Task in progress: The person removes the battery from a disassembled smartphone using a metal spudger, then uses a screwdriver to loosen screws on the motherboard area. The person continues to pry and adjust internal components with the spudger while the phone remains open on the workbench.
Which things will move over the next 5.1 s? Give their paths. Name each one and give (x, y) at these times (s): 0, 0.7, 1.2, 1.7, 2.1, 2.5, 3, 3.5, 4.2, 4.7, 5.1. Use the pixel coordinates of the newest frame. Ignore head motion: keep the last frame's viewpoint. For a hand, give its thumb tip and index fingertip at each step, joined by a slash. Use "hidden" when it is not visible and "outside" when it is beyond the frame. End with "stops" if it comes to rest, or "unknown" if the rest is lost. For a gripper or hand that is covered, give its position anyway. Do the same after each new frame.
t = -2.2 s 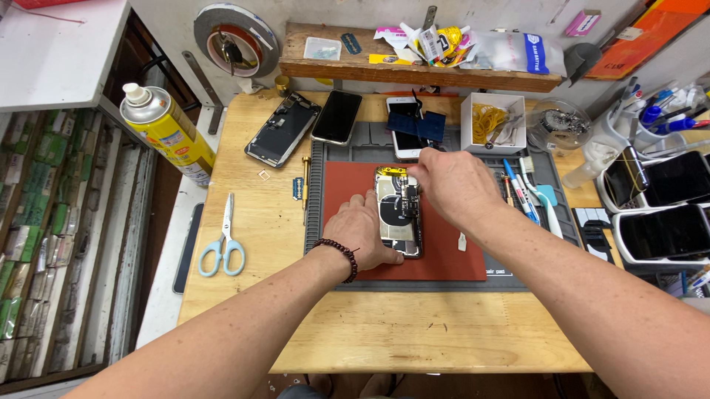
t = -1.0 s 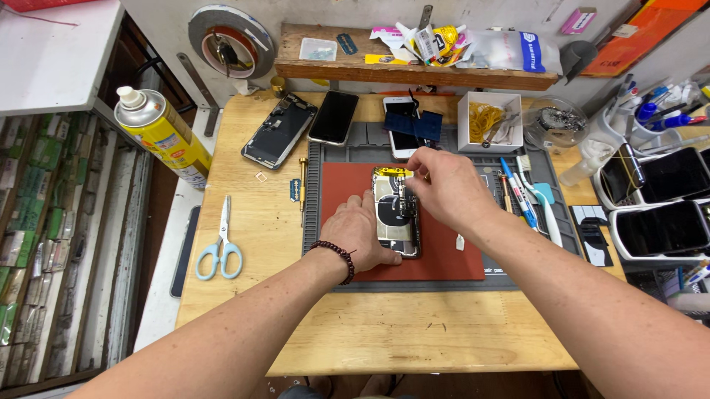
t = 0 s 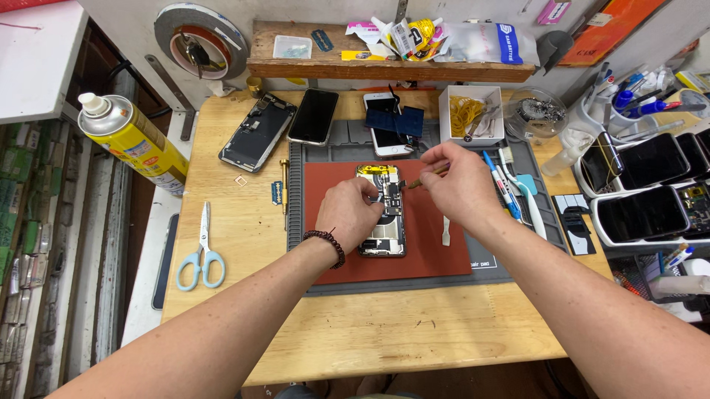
gold screwdriver with purple cap: (426, 178) (425, 180) (425, 178) (421, 179) (410, 180) (425, 174) (402, 180) (420, 184) (440, 187) (428, 196) (429, 197)
left hand: (379, 207)/(374, 198) (352, 206)/(349, 202) (353, 207)/(349, 203) (352, 208)/(350, 203) (353, 205)/(350, 202) (374, 205)/(371, 195) (325, 197)/(323, 196) (293, 198)/(295, 193) (313, 197)/(314, 192) (350, 208)/(350, 196) (351, 210)/(351, 197)
right hand: (422, 174)/(425, 162) (421, 176)/(424, 165) (421, 175)/(423, 165) (420, 177)/(419, 162) (413, 176)/(403, 164) (421, 175)/(420, 154) (399, 177)/(400, 162) (420, 181)/(421, 166) (441, 184)/(443, 165) (427, 195)/(426, 175) (428, 197)/(426, 176)

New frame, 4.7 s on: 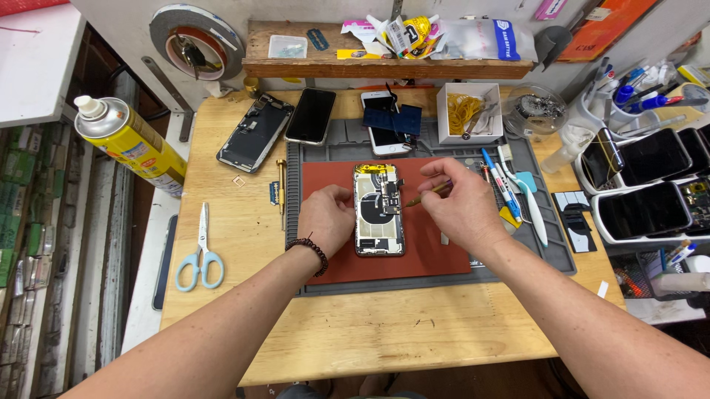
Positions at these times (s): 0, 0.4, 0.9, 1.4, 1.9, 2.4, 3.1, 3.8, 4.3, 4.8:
gold screwdriver with purple cap: (427, 194) (428, 195) (428, 196) hidden hidden hidden (408, 203) (428, 189) (418, 189) (419, 192)
left hand: (350, 207)/(349, 196) (351, 210)/(351, 196) (351, 210)/(350, 197) (352, 209)/(349, 196) (354, 209)/(351, 196) (351, 209)/(348, 196) (375, 212)/(375, 204) (389, 214)/(386, 208) (326, 207)/(321, 204) (291, 202)/(291, 199)
right hand: (427, 193)/(425, 173) (427, 195)/(425, 175) (428, 196)/(426, 178) (393, 199)/(403, 188) (403, 194)/(401, 189) (405, 189)/(399, 183) (413, 196)/(404, 188) (423, 185)/(421, 171) (414, 186)/(413, 175) (416, 188)/(414, 177)

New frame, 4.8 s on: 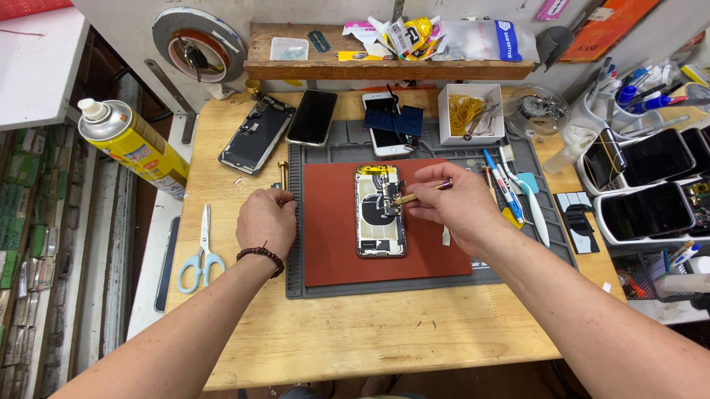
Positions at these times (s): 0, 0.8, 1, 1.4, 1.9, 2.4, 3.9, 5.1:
gold screwdriver with purple cap: (420, 193) (427, 184) (440, 175) (425, 178) (417, 173) (417, 174) hidden (414, 165)
left hand: (292, 203)/(292, 200) (293, 202)/(289, 198) (310, 198)/(308, 197) (355, 216)/(352, 203) (355, 221)/(352, 200) stops
right hand: (417, 189)/(416, 179) (424, 178)/(426, 167) (439, 168)/(444, 156) (425, 171)/(427, 159) (418, 168)/(417, 155) (419, 168)/(418, 154) (402, 160)/(396, 150) (417, 166)/(405, 154)

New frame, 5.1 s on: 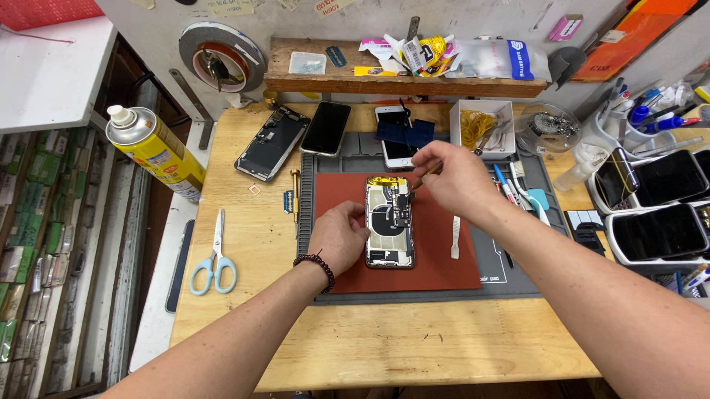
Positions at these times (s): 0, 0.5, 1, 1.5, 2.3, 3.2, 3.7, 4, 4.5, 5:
gold screwdriver with purple cap: (424, 177) (426, 187) (402, 207) (448, 247) (450, 243) (450, 256) stops
left hand: (365, 232)/(361, 210) (370, 218)/(362, 208) (343, 219)/(340, 219) (298, 194)/(301, 190) (293, 197)/(301, 192) (359, 236)/(366, 207) (371, 235)/(362, 221) (371, 218)/(375, 220) stops
right hand: (427, 178)/(415, 166) (422, 182)/(423, 166) (401, 196)/(403, 183) (446, 233)/(447, 204) (445, 236)/(452, 207) (415, 195)/(413, 198) (416, 194)/(415, 198) (412, 196)/(411, 201) (412, 197)/(411, 203) (410, 212)/(413, 196)

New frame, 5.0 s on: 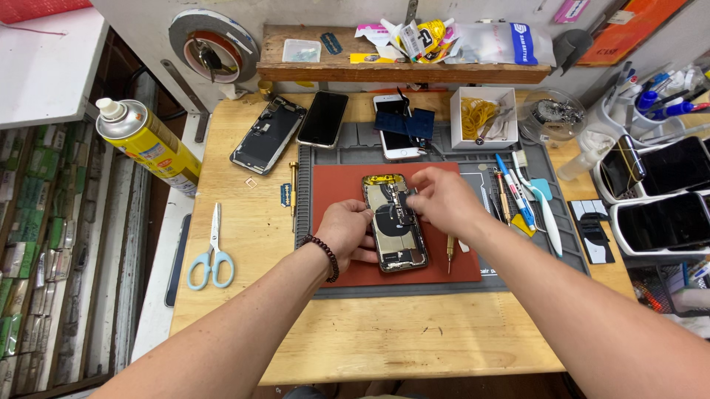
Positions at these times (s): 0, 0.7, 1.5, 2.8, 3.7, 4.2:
opened smartphone chassis: (395, 223) (393, 221) (383, 221) (366, 208) (370, 206) (372, 207)
thin SIM ejector pin: hidden hidden hidden (451, 182) (389, 194) (392, 196)
left hand: (369, 211)/(377, 213) (364, 208)/(374, 213) (381, 211)/(389, 207) (392, 212)/(364, 188) (394, 213)/(378, 191) (397, 214)/(372, 186)
right hand: (410, 204)/(413, 187) (405, 219)/(421, 179) (403, 217)/(395, 209) (456, 187)/(456, 177) (396, 192)/(397, 185) (401, 195)/(403, 185)

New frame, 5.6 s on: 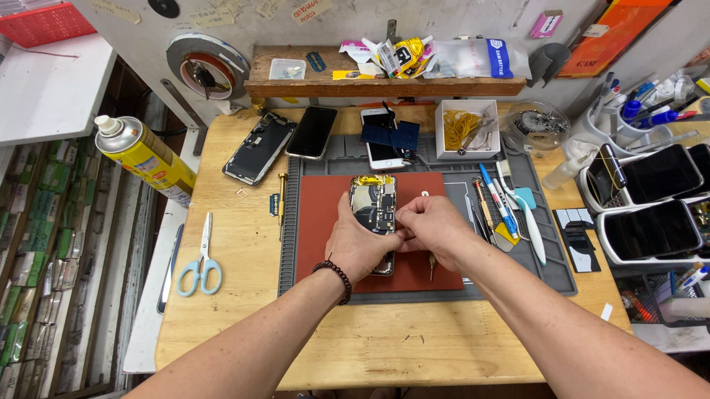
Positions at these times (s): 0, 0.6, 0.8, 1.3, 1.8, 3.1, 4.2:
opened smartphone chassis: (374, 222) (370, 222) (356, 224) (352, 234) (352, 234) (352, 234) (361, 234)
gold screwdriver with purple cap: (432, 260) (432, 260) (432, 260) (432, 260) (432, 260) (432, 260) (466, 230)
small SIM card tray: hidden (400, 215) (404, 213) (381, 200) (338, 215) hidden hidden
thin SIM ejector pin: hidden (405, 226) (406, 225) hidden hidden (475, 206) hidden
left hand: (403, 241)/(351, 194) (398, 243)/(335, 194) (377, 249)/(324, 191) (363, 213)/(341, 201) (332, 214)/(332, 216) (336, 211)/(313, 200) (364, 287)/(331, 231)
right hand: (397, 213)/(398, 220) (406, 213)/(402, 221) (410, 213)/(407, 220) (389, 199)/(389, 207) (341, 209)/(343, 218) (477, 206)/(487, 204) (476, 204)/(470, 193)

